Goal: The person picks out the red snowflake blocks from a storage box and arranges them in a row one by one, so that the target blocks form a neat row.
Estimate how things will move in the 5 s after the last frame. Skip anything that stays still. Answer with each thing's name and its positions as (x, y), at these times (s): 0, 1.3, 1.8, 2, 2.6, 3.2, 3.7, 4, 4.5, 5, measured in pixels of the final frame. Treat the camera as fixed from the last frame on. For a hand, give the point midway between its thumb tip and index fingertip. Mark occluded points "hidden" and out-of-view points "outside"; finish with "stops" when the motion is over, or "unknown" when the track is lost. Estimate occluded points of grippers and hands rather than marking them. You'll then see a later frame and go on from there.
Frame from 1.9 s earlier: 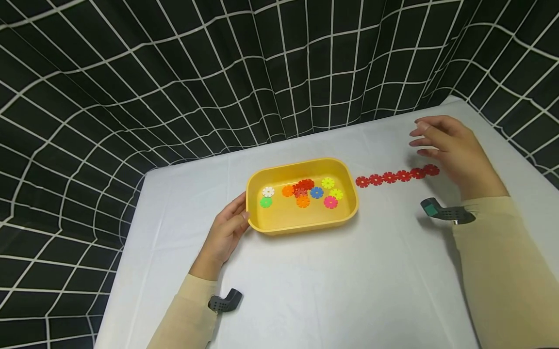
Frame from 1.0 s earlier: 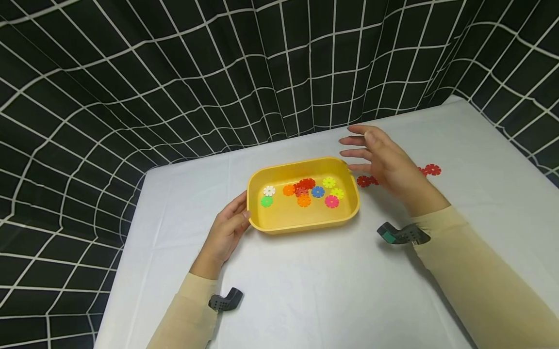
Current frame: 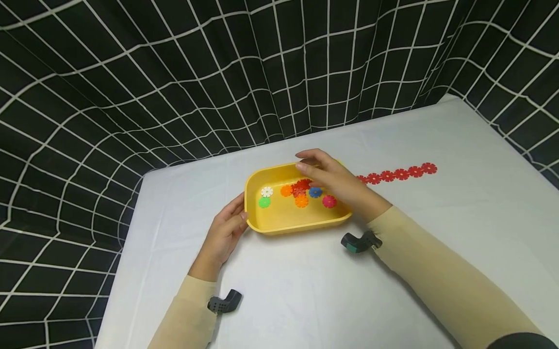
red snowflake block: (301, 184) (301, 186) (298, 184) (297, 182) (293, 179) (312, 163) (350, 145) (374, 140) (420, 142) (444, 154)
right hand: (302, 161) (304, 187) (302, 186) (301, 182) (300, 175) (318, 158) (355, 138) (378, 134) (425, 136) (450, 147)

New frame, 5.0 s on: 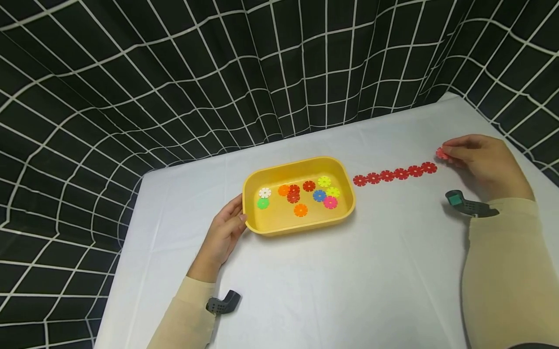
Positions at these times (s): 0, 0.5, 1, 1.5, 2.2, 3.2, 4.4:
red snowflake block: (444, 153) (445, 162) stops
right hand: (450, 146) (453, 155) (453, 156) (454, 155) (453, 149) (410, 118) (312, 158)

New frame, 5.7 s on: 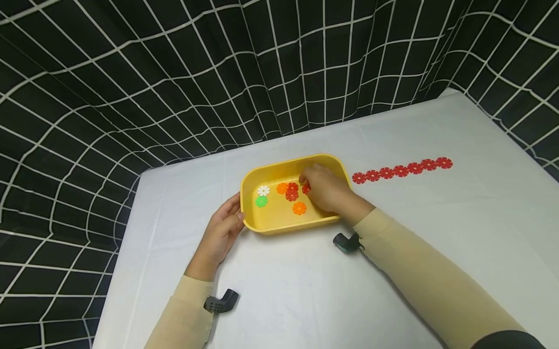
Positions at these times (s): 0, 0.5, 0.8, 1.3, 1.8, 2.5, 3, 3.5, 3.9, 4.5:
red snowflake block: (307, 188) (299, 182) (297, 178) (310, 166) (360, 137) (432, 133) (457, 152) (460, 159) stops
right hand: (310, 187) (303, 182) (303, 177) (316, 163) (364, 132) (438, 126) (466, 142) (471, 149) (476, 146) (463, 127)

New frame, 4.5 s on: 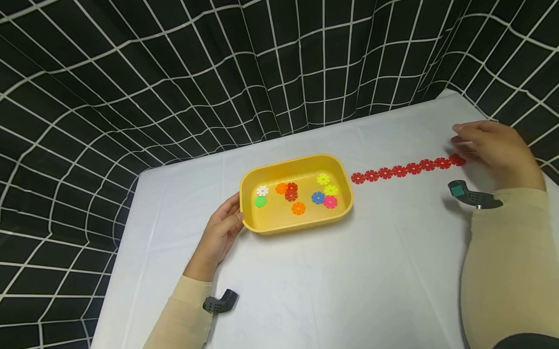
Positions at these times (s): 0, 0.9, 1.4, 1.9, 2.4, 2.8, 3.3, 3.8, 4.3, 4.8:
right hand: (461, 127) (421, 91) (355, 115) (314, 148) (290, 173) (289, 184) (293, 201) (298, 201) (297, 196) (296, 187)

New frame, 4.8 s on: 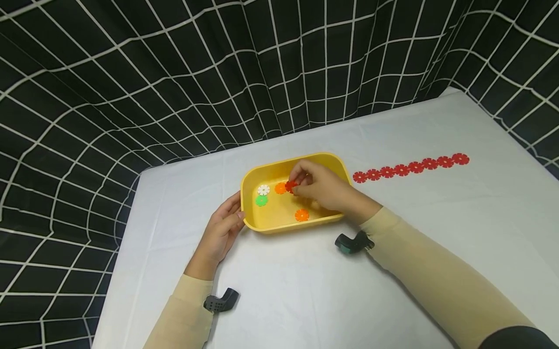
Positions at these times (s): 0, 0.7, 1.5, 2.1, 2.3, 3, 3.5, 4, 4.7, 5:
red snowflake block: (293, 185) (303, 175) (336, 165) (382, 163) (400, 155) (459, 142) (476, 152) stops
right hand: (297, 186) (308, 172) (341, 162) (387, 158) (405, 151) (465, 137) (490, 142) (492, 145) (495, 138) (501, 130)

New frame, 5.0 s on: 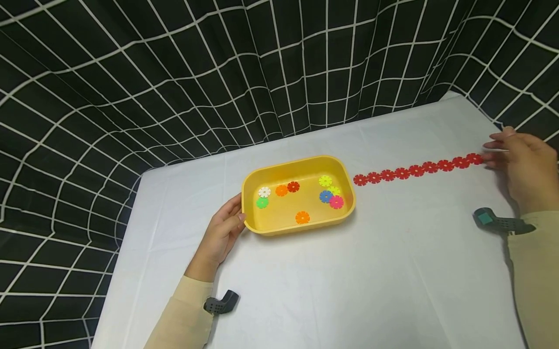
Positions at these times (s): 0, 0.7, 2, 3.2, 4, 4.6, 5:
right hand: (501, 134) (486, 123) (385, 150) (299, 154) (289, 177) (293, 189) (299, 192)

